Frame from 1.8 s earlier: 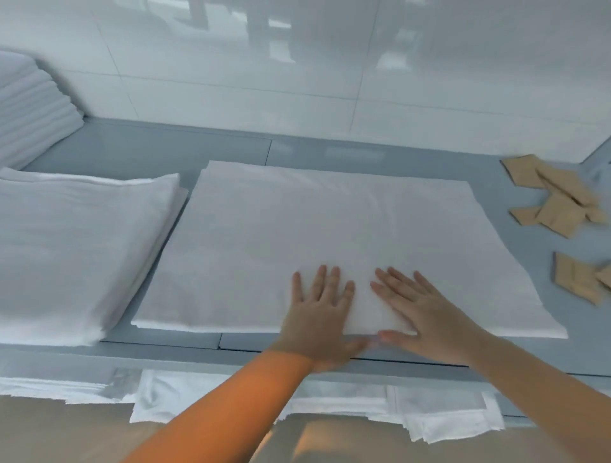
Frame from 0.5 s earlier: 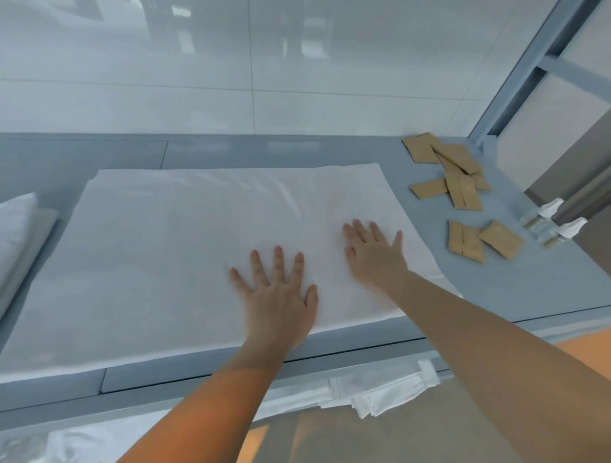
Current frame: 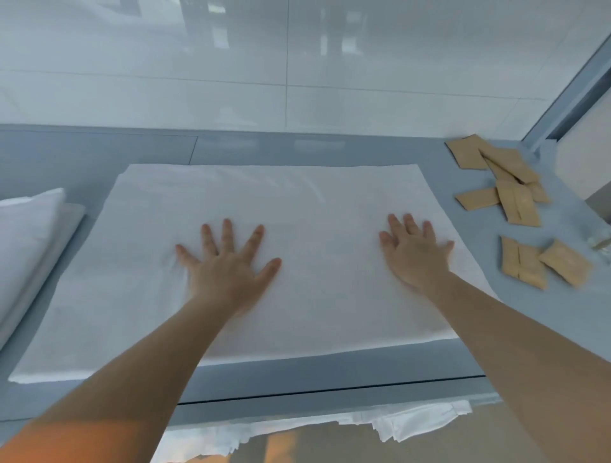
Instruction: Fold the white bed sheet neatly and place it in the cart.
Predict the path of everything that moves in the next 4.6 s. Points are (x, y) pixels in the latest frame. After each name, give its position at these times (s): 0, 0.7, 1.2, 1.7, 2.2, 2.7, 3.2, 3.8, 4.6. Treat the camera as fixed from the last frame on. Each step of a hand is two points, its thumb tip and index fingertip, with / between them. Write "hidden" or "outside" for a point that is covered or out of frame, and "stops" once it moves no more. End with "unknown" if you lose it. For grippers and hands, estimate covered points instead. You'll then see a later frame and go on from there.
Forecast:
white bed sheet: (267, 260) (258, 263) (277, 255) (279, 254) (284, 254) (259, 248) (260, 261) (280, 290) (278, 257)
left hand: (274, 256)/(256, 222) (272, 256)/(256, 220) (260, 253)/(251, 226) (265, 276)/(258, 245) (171, 307)/(146, 267) (214, 343)/(187, 309) (185, 305)/(182, 267) (243, 322)/(246, 274) (283, 292)/(258, 252)
right hand: (383, 234)/(390, 215) (366, 196)/(376, 183) (423, 273)/(432, 248) (280, 287)/(280, 255) (278, 288)/(280, 256) (248, 275)/(278, 251) (273, 299)/(289, 263) (321, 326)/(314, 282) (307, 268)/(314, 237)

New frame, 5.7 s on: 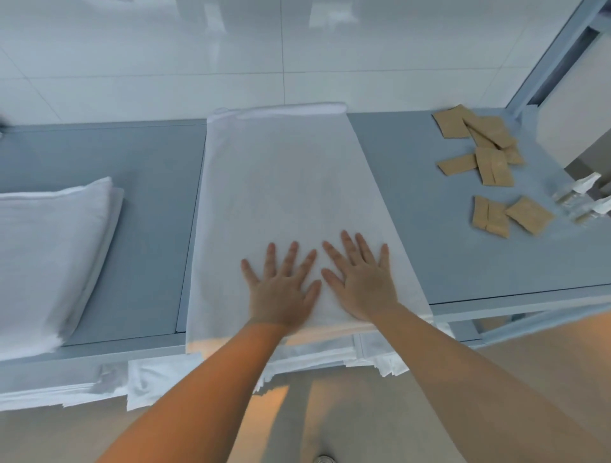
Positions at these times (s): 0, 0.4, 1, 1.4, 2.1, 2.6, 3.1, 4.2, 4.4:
white bed sheet: (291, 220) (292, 213) (295, 220) (294, 244) outside outside (284, 326) (280, 275) (278, 267)
left hand: (314, 277)/(310, 247) (249, 298)/(247, 269) (222, 360)/(261, 305) (218, 393)/(250, 348) outside outside (84, 237)/(96, 233) (214, 198)/(203, 209) (215, 191)/(201, 201)
right hand: (327, 267)/(329, 240) (367, 288)/(373, 254) (404, 325)/(373, 298) (425, 367)/(390, 336) outside outside (445, 176)/(448, 171) (321, 185)/(328, 189) (319, 184)/(326, 188)

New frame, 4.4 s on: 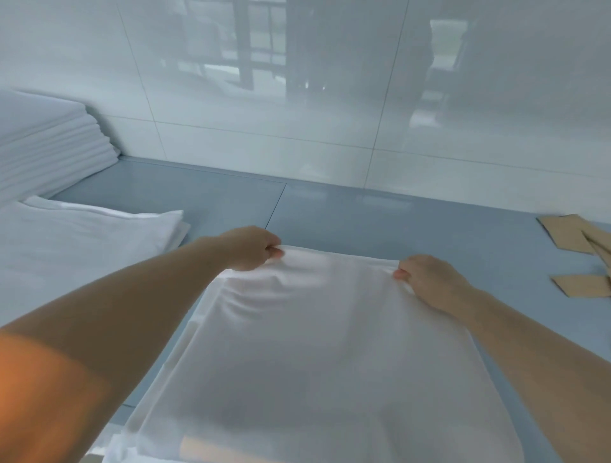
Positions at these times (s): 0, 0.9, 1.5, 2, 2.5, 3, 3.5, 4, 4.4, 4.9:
white bed sheet: (325, 358) (317, 339) (319, 340) (320, 331) (309, 338) (313, 336) (313, 336) (319, 333) (316, 349) (305, 386)
left hand: (277, 247)/(260, 254) (340, 281)/(340, 255) (292, 264)/(278, 241) (309, 337)/(312, 304) (305, 363)/(305, 319) (256, 381)/(254, 327) (236, 363)/(232, 315) (233, 353)/(231, 309) (216, 361)/(217, 322) (172, 429)/(183, 390)
right hand: (395, 267)/(402, 273) (348, 275)/(344, 252) (350, 282)/(361, 261) (317, 322)/(319, 293) (316, 357)/(319, 318) (372, 384)/(377, 335) (391, 370)/(411, 329) (413, 376)/(430, 336) (423, 395)/(440, 356) outside/(452, 424)

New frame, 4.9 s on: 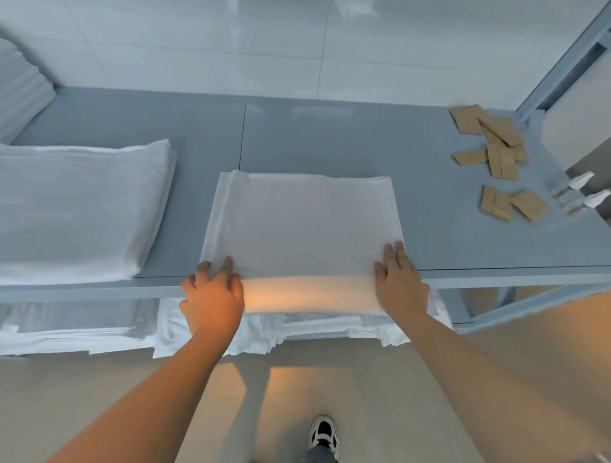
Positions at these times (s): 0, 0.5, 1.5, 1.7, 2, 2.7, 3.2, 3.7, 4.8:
white bed sheet: (305, 241) (305, 259) (317, 257) (311, 249) (271, 227) (26, 202) (26, 210) (35, 207) (211, 207)
left hand: (233, 276)/(229, 259) (218, 293)/(204, 278) (214, 259)/(229, 245) (198, 252)/(217, 234) (146, 232)/(164, 213) outside outside outside (173, 224)/(161, 197)
right hand: (379, 262)/(389, 244) (387, 280)/(394, 262) (393, 257)/(393, 234) (386, 243)/(384, 221) (347, 223)/(348, 201) (119, 197)/(131, 176) (112, 218)/(129, 193) (65, 218)/(85, 193) (252, 212)/(261, 189)

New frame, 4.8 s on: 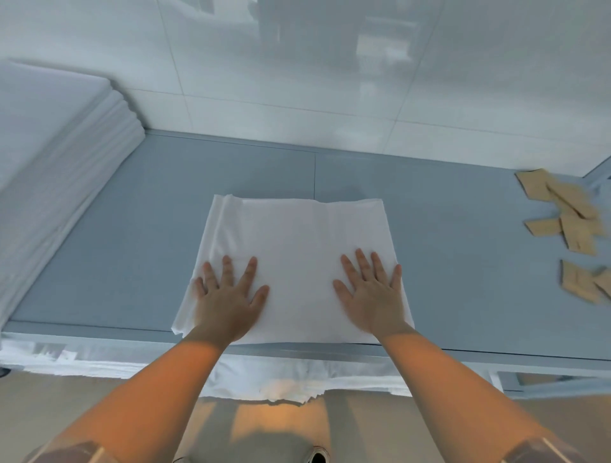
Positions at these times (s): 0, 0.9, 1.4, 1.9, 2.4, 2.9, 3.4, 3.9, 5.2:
white bed sheet: (298, 269) (331, 276) (336, 283) (348, 305) (517, 400) outside outside outside outside
left hand: (263, 285)/(250, 255) (268, 283)/(237, 252) (268, 285)/(247, 237) (275, 293)/(285, 277) (430, 322)/(450, 316) outside outside outside outside
right hand: (339, 279)/(345, 253) (385, 281)/(421, 262) (400, 291)/(418, 262) (427, 317)/(445, 283) outside outside outside outside unknown

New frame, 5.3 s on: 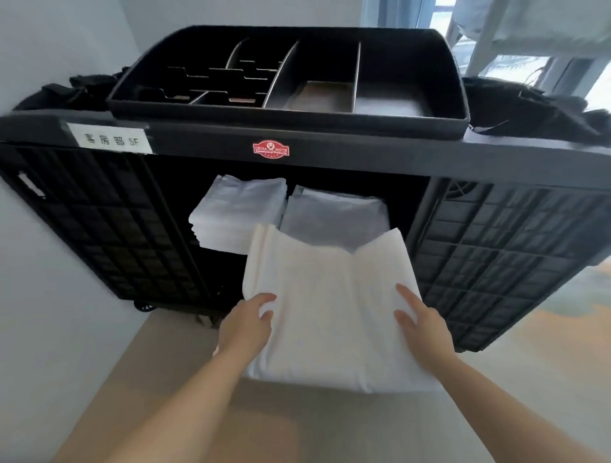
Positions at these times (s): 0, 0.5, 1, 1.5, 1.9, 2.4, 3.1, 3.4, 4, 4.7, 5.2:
white bed sheet: (329, 315) (335, 233) (338, 222) (336, 217) (338, 215) (337, 216) (345, 222) (346, 224) (337, 225) stops
left hand: (267, 309)/(274, 294) (288, 222)/(293, 214) (294, 208)/(299, 205) (310, 254)/(323, 222) (314, 244)/(322, 218) (328, 221)/(330, 215) (311, 221)/(303, 206) (309, 222)/(302, 207) (334, 229)/(330, 214) (322, 230)/(315, 214) (316, 251)/(307, 234)
right hand: (398, 307)/(397, 281) (381, 222)/(381, 204) (385, 215)/(383, 202) (366, 269)/(344, 231) (370, 256)/(351, 221) (343, 234)/(341, 219) (316, 215)/(309, 206) (296, 203)/(294, 195) (346, 224)/(349, 212) (360, 235)/(371, 223) (367, 250)/(371, 241)

